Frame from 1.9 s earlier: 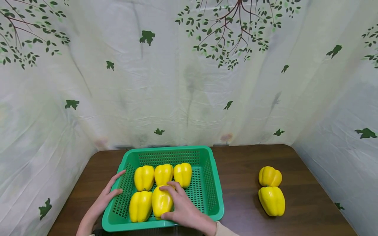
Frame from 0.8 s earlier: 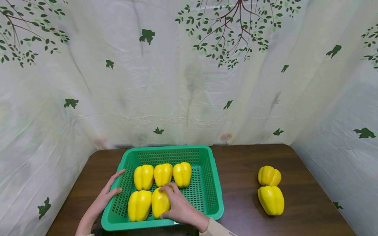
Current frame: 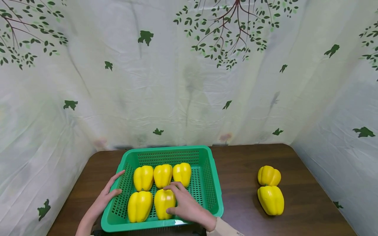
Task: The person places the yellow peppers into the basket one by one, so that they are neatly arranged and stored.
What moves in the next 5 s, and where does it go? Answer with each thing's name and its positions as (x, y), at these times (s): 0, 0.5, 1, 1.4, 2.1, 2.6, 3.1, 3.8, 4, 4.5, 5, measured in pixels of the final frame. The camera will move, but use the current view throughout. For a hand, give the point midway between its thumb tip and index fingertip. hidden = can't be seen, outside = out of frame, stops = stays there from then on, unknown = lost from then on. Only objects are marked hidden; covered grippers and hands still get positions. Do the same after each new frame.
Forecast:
yellow bell pepper: (269, 176) (269, 176) (269, 176) (269, 176) (269, 176) (269, 176) (269, 176) (268, 176) (268, 176) (267, 176) (256, 173)
right hand: (159, 201) (171, 190) (187, 180) (201, 171) (229, 163) (244, 162) (255, 166) (256, 174) (256, 175) (256, 175) (246, 172)

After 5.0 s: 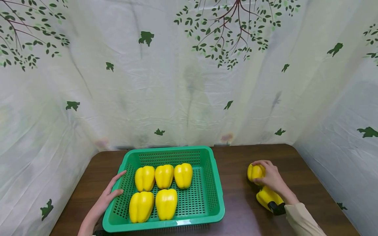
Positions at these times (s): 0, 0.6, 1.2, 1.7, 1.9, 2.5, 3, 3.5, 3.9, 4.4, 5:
yellow bell pepper: (258, 174) (247, 171) (236, 168) (224, 168) (218, 171) (203, 179) (195, 189) (190, 196) (188, 200) (185, 203) (183, 204)
right hand: (247, 173) (237, 170) (228, 167) (218, 168) (212, 171) (198, 180) (189, 189) (184, 196) (181, 199) (178, 203) (176, 205)

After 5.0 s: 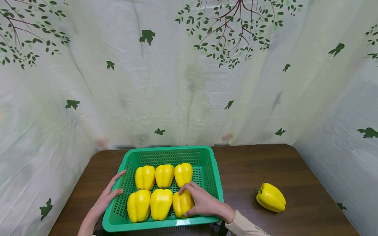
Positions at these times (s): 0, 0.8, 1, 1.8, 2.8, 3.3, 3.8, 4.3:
right hand: (177, 205) (186, 194) (191, 190) (211, 180) (241, 178) (250, 182) (255, 189) (254, 188)

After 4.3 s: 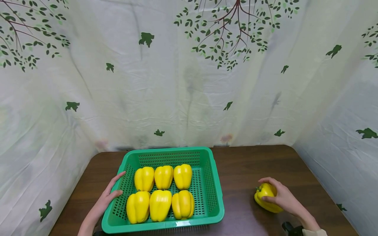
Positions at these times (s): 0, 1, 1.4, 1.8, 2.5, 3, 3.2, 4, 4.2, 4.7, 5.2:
yellow bell pepper: (269, 198) (244, 186) (243, 186) (241, 184) (240, 184) (238, 177) (234, 174) (211, 172) (207, 174) (201, 179) (199, 185)
right hand: (253, 189) (233, 176) (233, 177) (234, 183) (232, 181) (230, 175) (228, 172) (205, 170) (200, 172) (193, 177) (191, 183)

